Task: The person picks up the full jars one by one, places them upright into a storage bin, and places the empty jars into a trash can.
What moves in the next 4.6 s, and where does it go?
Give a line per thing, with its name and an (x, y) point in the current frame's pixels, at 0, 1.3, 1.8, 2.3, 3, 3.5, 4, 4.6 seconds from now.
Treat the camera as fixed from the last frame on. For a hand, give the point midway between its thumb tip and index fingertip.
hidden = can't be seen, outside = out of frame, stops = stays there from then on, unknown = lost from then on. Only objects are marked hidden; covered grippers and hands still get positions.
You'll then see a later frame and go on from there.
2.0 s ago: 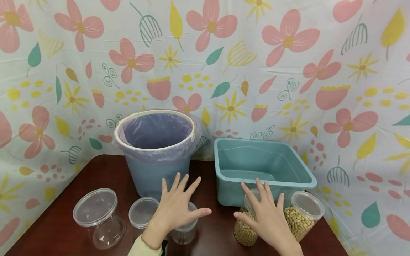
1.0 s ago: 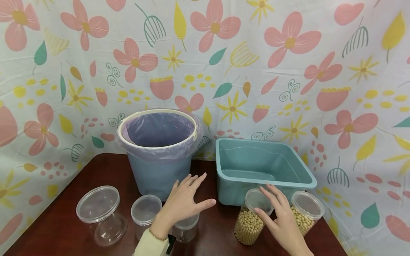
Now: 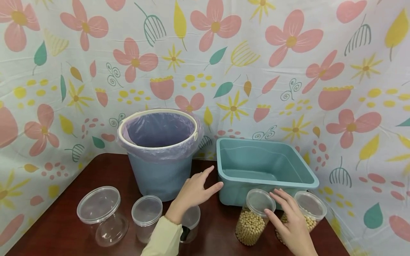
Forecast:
left hand: (224, 174) (229, 161) (229, 165) stops
right hand: (274, 201) (276, 205) (279, 206) (285, 207) (305, 203) (311, 204) stops

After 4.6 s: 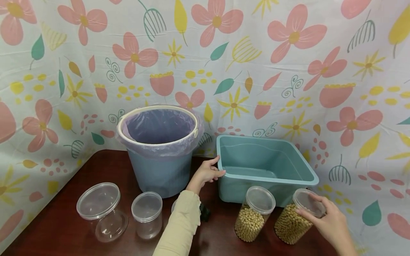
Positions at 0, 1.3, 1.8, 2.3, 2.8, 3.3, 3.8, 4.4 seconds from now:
clear lidded jar of soybeans: (299, 216) (315, 206) (321, 194) (325, 181) (320, 164) (309, 152) (299, 150) (291, 159)
right hand: (309, 202) (332, 185) (341, 173) (348, 158) (345, 140) (334, 129) (321, 132) (308, 144)

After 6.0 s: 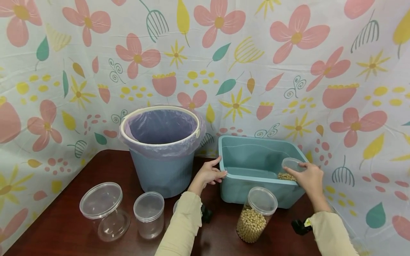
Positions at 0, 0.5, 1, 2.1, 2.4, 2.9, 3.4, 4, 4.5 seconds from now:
clear lidded jar of soybeans: (256, 215) (256, 215) (256, 215) (256, 215) (256, 215) (256, 214) (256, 215) (264, 208) (273, 198)
right hand: (299, 167) (301, 167) (293, 169) (271, 190) (265, 197) (263, 203) (263, 202) (273, 194) (284, 182)

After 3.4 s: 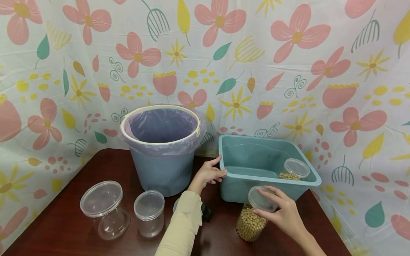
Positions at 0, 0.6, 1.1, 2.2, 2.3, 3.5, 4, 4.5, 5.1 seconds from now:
clear lidded jar of soybeans: (256, 214) (264, 207) (273, 197) (287, 157) (286, 153) (266, 167) (263, 170) stops
right hand: (263, 201) (273, 193) (284, 181) (305, 136) (302, 134) (274, 158) (269, 165) stops

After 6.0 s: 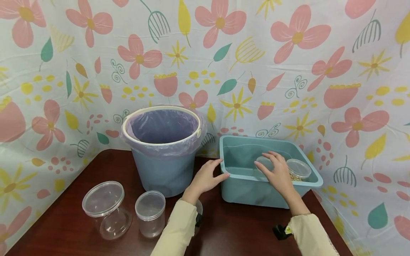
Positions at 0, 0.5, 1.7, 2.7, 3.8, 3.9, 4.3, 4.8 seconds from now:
left hand: (233, 167) (232, 173) (218, 189) (209, 198) (195, 200) (192, 199) (180, 194) (166, 190)
right hand: (265, 159) (261, 154) (231, 139) (204, 133) (200, 129) stops

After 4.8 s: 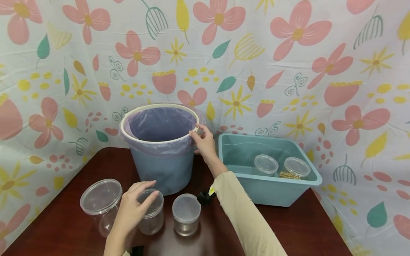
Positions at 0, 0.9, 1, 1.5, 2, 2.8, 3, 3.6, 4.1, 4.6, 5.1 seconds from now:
large empty clear lidded jar: (106, 208) (106, 208) (106, 208) (106, 208) (106, 208) (106, 208) (108, 207) (109, 201) (102, 193) (94, 179) (82, 162)
left hand: (164, 188) (140, 184) (138, 184) (127, 185) (118, 188) (115, 192) (116, 195) (115, 190) (108, 181) (102, 169) (90, 151)

